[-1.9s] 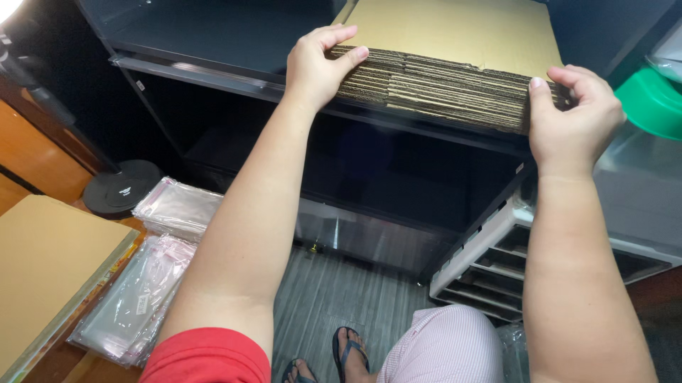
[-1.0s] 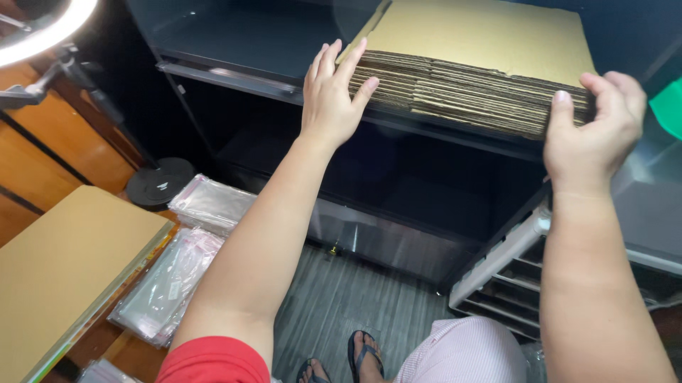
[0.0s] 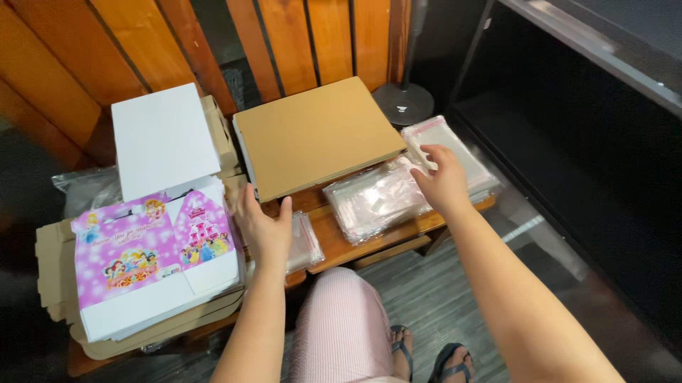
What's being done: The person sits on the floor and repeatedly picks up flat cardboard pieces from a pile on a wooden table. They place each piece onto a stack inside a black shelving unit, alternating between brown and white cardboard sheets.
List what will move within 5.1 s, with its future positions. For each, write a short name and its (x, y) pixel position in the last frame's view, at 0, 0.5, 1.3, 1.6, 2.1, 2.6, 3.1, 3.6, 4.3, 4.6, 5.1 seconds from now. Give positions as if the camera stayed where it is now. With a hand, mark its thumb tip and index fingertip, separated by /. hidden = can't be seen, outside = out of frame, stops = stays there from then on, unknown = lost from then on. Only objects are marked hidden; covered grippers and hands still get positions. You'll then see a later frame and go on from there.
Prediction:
flat brown cardboard sheet: (318, 136) (311, 135) (333, 153) (340, 157) (345, 157) (474, 101) outside outside outside outside outside
left hand: (286, 197)/(247, 182) (289, 199)/(253, 186) (301, 212)/(269, 203) (309, 224)/(269, 201) (310, 219)/(277, 198) (382, 165)/(348, 127) outside outside outside outside outside
right hand: (414, 172)/(423, 148) (387, 164)/(401, 140) (410, 178)/(428, 154) (417, 184)/(433, 157) (419, 190)/(436, 162) (554, 162)/(592, 128) outside unknown

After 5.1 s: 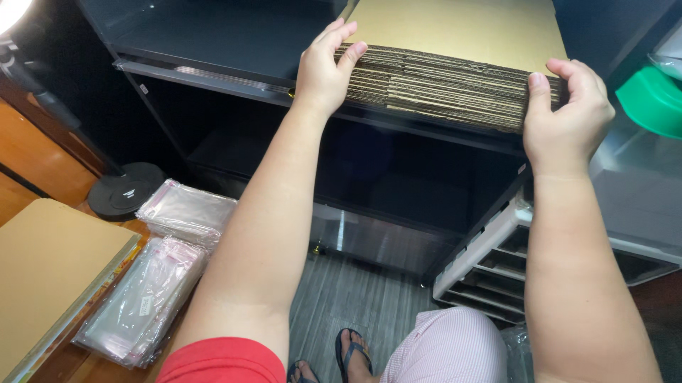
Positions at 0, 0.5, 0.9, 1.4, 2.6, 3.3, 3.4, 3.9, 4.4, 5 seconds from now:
flat brown cardboard sheet: (453, 28) (453, 26) (456, 25) (456, 29) (402, 39) stops
flat brown cardboard sheet: (45, 277) (45, 277) (45, 277) (45, 277) (45, 277) (45, 277) (45, 277) outside outside outside
left hand: (362, 43)/(354, 23) (363, 43)/(354, 24) (363, 43)/(355, 26) (362, 45)/(355, 27) (217, 192)/(201, 170) outside outside outside outside outside
right hand: (539, 76)/(551, 64) (540, 78)/(551, 66) (543, 79)/(552, 67) (540, 79)/(552, 68) (450, 85)/(459, 68) (132, 259)/(119, 226) (123, 263)/(113, 231) (119, 267)/(119, 233) (127, 250)/(132, 216) (139, 233)/(142, 202)

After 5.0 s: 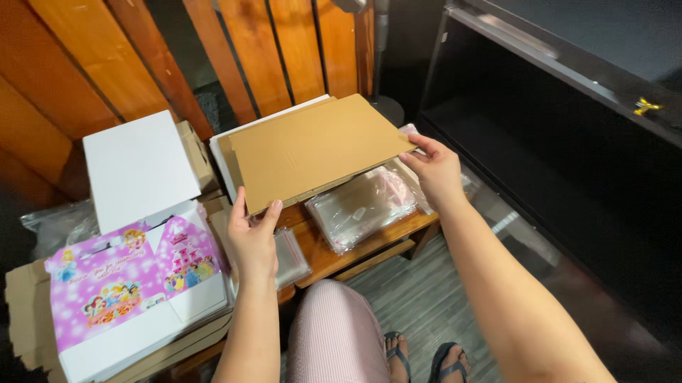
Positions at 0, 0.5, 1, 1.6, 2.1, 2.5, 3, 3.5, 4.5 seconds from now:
flat brown cardboard sheet: (318, 151) (491, 115) outside outside outside outside outside outside outside
left hand: (283, 204)/(242, 189) (391, 182)/(351, 150) outside outside outside outside outside outside (632, 109)/(640, 72)
right hand: (399, 158)/(412, 135) (635, 140)/(662, 120) outside outside outside outside outside outside unknown

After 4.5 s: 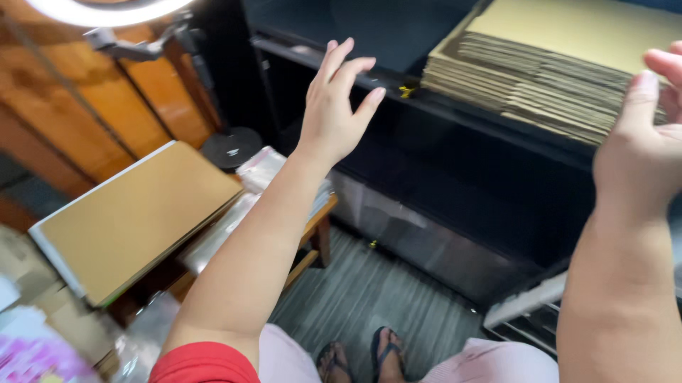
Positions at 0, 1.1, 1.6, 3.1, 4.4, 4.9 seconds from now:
flat brown cardboard sheet: (136, 218) (115, 212) (110, 211) (234, 123) (665, 31) (657, 43)
left hand: (377, 93)/(370, 66) (130, 282)/(80, 290) (133, 274)/(74, 285) (222, 194)/(176, 175) (530, 26)/(510, 6) (527, 36)/(503, 14)

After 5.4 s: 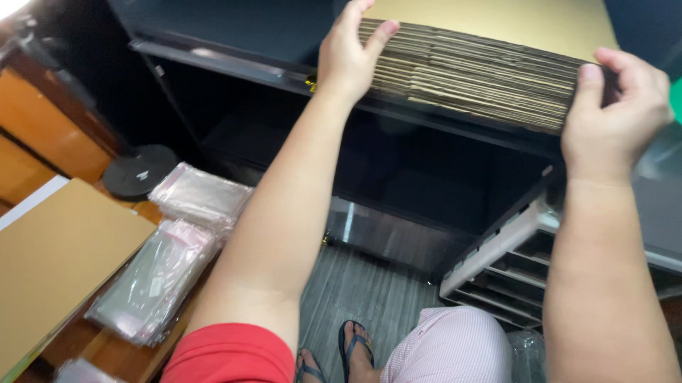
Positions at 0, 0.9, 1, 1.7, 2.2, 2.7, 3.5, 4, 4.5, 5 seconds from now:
flat brown cardboard sheet: (490, 19) (488, 23) (489, 24) (497, 16) (502, 16) (506, 17) hidden hidden hidden hidden
flat brown cardboard sheet: (59, 261) (59, 261) (59, 261) (59, 261) (59, 261) (59, 261) (59, 261) (59, 261) (54, 261) (74, 246)
left hand: (395, 20)/outside (394, 22)/(372, 3) (393, 22)/(372, 4) (394, 22)/outside (393, 22)/outside (394, 21)/outside (39, 305)/(20, 305) (24, 355)/outside (18, 365)/outside (7, 354)/outside
right hand: (593, 68)/(599, 53) (594, 75)/(604, 57) (593, 76)/(605, 57) (586, 82)/(604, 57) (588, 84)/(607, 55) (583, 89)/(611, 52) (260, 152)/(253, 144) (138, 251)/(132, 212) (136, 254)/(137, 220) (151, 236)/(158, 200)

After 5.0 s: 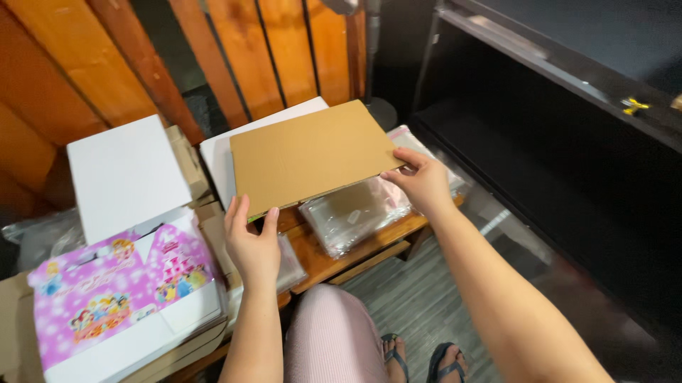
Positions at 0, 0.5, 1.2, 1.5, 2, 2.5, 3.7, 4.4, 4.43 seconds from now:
flat brown cardboard sheet: (311, 157) (548, 62) outside outside outside outside outside outside outside
left hand: (275, 211)/(245, 198) (436, 127)/(417, 103) outside outside outside outside outside outside outside
right hand: (382, 179)/(398, 152) outside outside outside outside outside outside outside outside

